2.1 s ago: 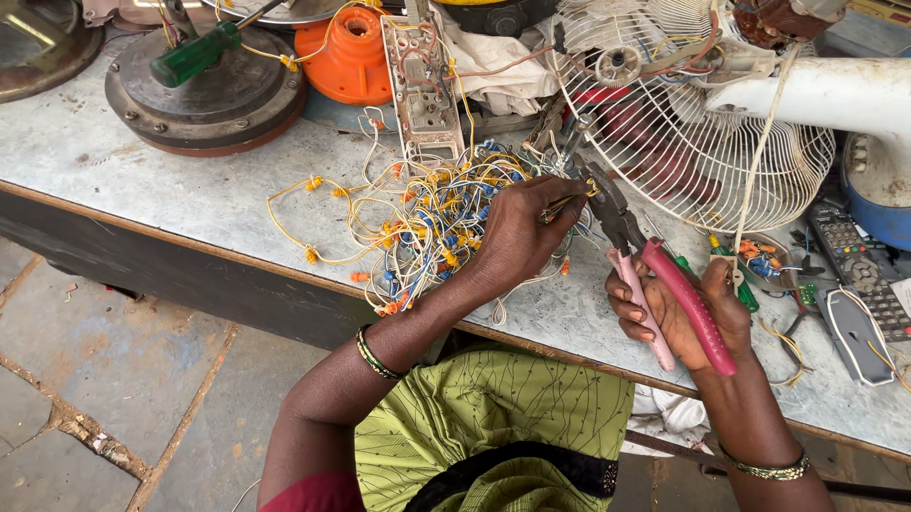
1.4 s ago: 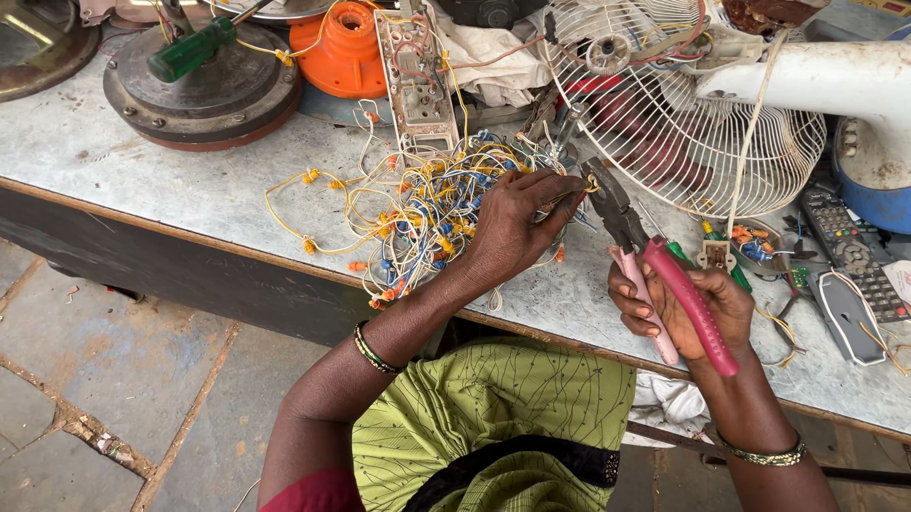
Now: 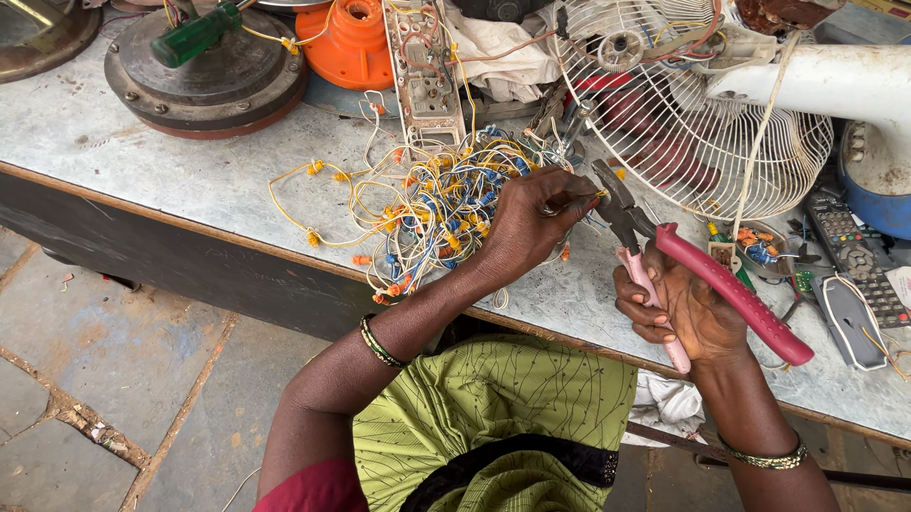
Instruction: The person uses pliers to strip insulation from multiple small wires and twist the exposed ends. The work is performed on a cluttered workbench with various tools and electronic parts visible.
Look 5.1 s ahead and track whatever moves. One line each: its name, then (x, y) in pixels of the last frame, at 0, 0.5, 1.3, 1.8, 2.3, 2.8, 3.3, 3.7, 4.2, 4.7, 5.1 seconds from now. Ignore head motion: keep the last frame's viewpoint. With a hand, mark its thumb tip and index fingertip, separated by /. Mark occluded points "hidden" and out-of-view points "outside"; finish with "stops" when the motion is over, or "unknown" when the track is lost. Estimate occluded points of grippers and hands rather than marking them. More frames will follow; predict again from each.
pliers with pink and red handles: (648, 246) (638, 252) (642, 261) (631, 268) (637, 266) (625, 277) (615, 274) (632, 262) (619, 270) stops
left hand: (594, 207)/(593, 193) (592, 207)/(584, 201) (585, 212)/(582, 205) (579, 211)/(577, 204) (583, 200)/(570, 168) (578, 195)/(568, 175) (589, 207)/(574, 167) (587, 201)/(578, 185) (575, 210)/(573, 205) stops
right hand: (716, 277)/(634, 261) (687, 271)/(626, 266) (735, 254)/(632, 282) (724, 255)/(628, 269) (709, 252)/(620, 268) (693, 260)/(644, 285) (606, 329)/(612, 298) (648, 311)/(630, 266) (664, 287)/(634, 279) (658, 298)/(632, 274) (635, 325)/(625, 267)

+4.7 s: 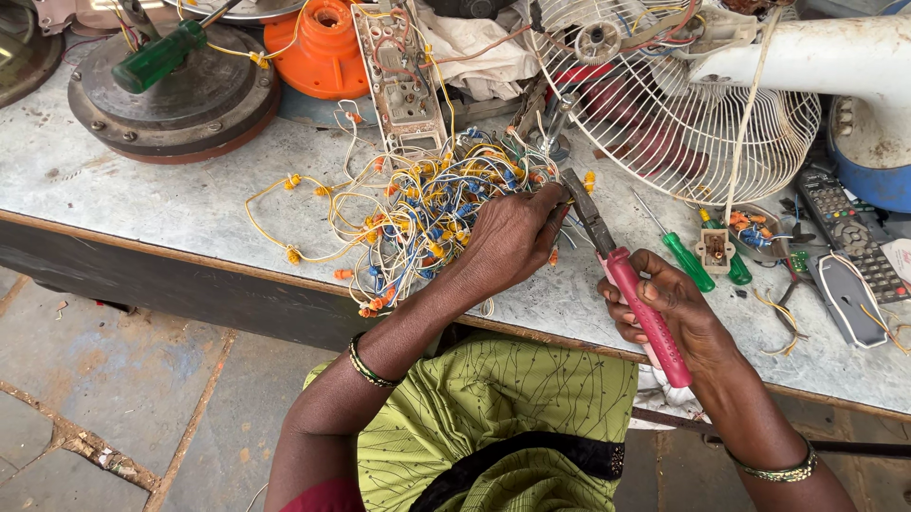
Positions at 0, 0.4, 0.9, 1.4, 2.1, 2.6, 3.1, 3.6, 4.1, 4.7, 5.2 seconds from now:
pliers with pink and red handles: (618, 265) (614, 263) (615, 264) (628, 264) (635, 267) (641, 263) (643, 257) (649, 259) (644, 255) (642, 257) (637, 265)
right hand: (649, 292)/(622, 267) (627, 320)/(615, 261) (612, 303)/(612, 250) (619, 317)/(616, 300) (674, 301)/(610, 292) (674, 250)/(613, 284) (674, 261)/(616, 280) (685, 262)/(617, 286) (743, 271)/(610, 282) (747, 266)/(612, 284) (676, 295)/(614, 276)

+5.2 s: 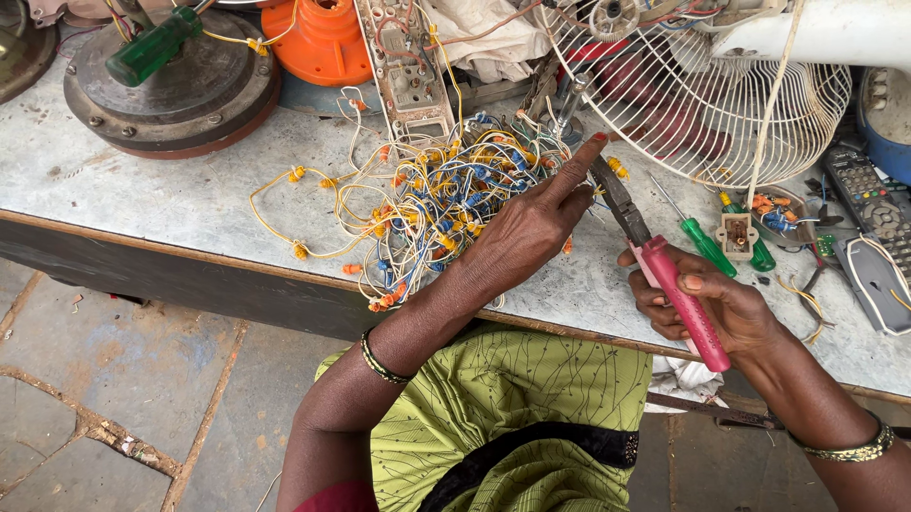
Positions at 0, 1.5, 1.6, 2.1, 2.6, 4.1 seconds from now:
pliers with pink and red handles: (651, 250) (648, 253) (647, 254) (650, 258) (648, 258) (683, 247)
left hand: (579, 213)/(577, 196) (576, 209)/(591, 186) (580, 210)/(592, 188) (582, 214)/(598, 193) (567, 215)/(584, 195) (525, 182)/(534, 174)
right hand: (693, 282)/(626, 262) (687, 287)/(625, 262) (681, 285)/(625, 263) (731, 271)/(615, 262) (663, 287)/(620, 263) (668, 292)/(660, 247)

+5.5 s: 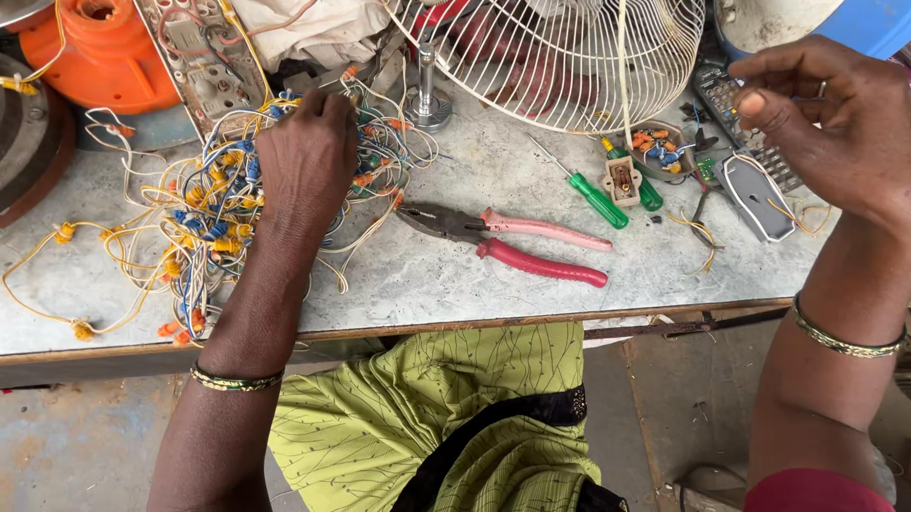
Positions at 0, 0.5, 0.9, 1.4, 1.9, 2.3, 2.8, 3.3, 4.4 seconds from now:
tangled bundle of wires with colored sockets: (245, 192) (203, 242) (135, 245) (187, 246) outside stops
left hand: (348, 116)/(341, 111) (325, 112)/(311, 75) (355, 133)/(340, 93) (414, 192)/(409, 150) (225, 354)/(188, 332) (234, 500)/(161, 466) (343, 449)/(270, 418) (359, 397)/(317, 373) (290, 308)/(149, 238)
right hand: (731, 99)/(737, 68) (664, 260)/(655, 248) (697, 233)/(692, 240) (699, 243)/(695, 248) (649, 304)/(647, 292) (566, 435)/(574, 423) (610, 406)/(613, 394) (640, 400)/(633, 372) (641, 391)/(632, 366)

